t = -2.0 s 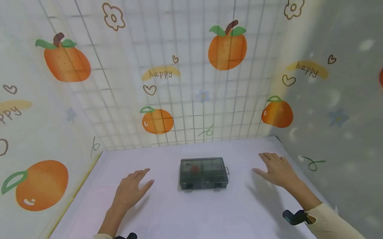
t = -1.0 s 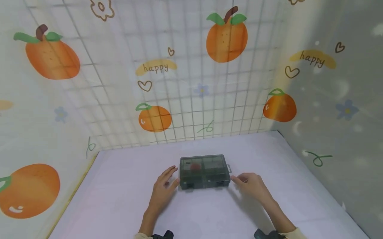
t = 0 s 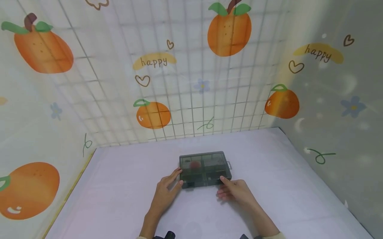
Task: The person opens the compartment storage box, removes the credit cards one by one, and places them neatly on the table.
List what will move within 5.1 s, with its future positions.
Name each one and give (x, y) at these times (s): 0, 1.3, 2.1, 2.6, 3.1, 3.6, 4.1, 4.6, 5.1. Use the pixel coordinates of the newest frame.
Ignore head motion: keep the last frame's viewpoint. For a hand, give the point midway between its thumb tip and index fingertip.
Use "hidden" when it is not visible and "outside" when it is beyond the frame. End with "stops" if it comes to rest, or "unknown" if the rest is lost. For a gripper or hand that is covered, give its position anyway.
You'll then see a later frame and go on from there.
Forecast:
right hand: (218, 183) (196, 187) (187, 185) (187, 192) (207, 187) (223, 174) (224, 173) (225, 164) (225, 149)

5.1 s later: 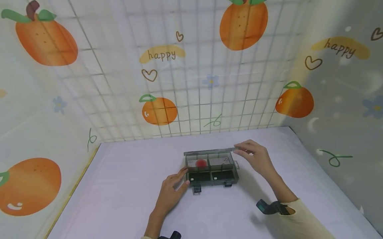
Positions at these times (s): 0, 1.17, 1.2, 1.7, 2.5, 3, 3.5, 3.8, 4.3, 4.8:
right hand: (234, 149) (228, 124) (228, 124) (225, 123) (223, 132) (224, 136) (226, 129) (227, 133) (213, 167) (208, 178)

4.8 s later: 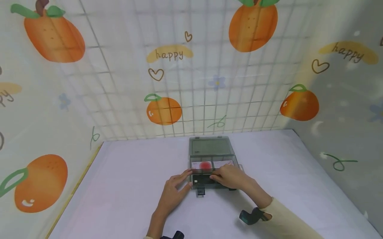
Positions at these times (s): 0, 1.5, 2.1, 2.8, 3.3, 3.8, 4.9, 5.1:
black VIP credit card: (203, 179) (203, 180) (203, 179) (203, 179) (203, 180) (206, 176) (209, 187) (208, 190)

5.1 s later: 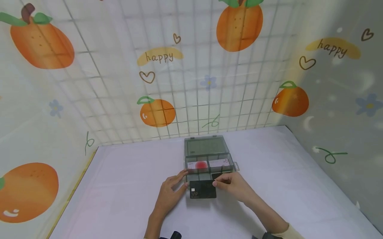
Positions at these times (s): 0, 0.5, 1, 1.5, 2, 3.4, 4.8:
black VIP credit card: (203, 189) (201, 196) (200, 198) (199, 200) (199, 202) (199, 206) (198, 207)
right hand: (211, 183) (209, 190) (208, 193) (207, 193) (207, 196) (207, 200) (210, 183)

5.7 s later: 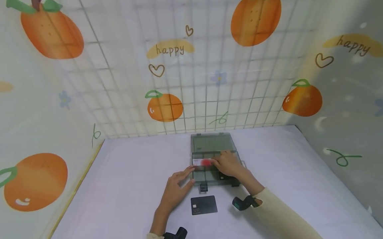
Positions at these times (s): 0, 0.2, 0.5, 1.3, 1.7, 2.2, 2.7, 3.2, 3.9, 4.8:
white card with red circles: (203, 163) (203, 163) (203, 163) (203, 162) (203, 161) (203, 161) (209, 156) (215, 156) (227, 162) (234, 179)
right hand: (210, 161) (210, 161) (212, 163) (209, 160) (212, 158) (211, 160) (217, 154) (223, 154) (236, 159) (244, 177)

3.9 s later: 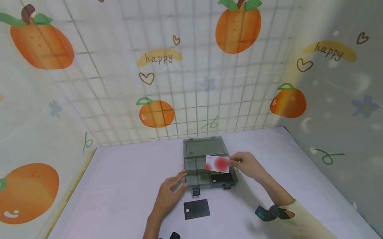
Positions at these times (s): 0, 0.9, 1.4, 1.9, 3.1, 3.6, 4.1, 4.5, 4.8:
white card with red circles: (217, 164) (225, 181) (225, 190) (224, 198) (223, 207) stops
right hand: (226, 161) (234, 179) (234, 187) (234, 194) (231, 202) (230, 200) (231, 201) (236, 178) (233, 166)

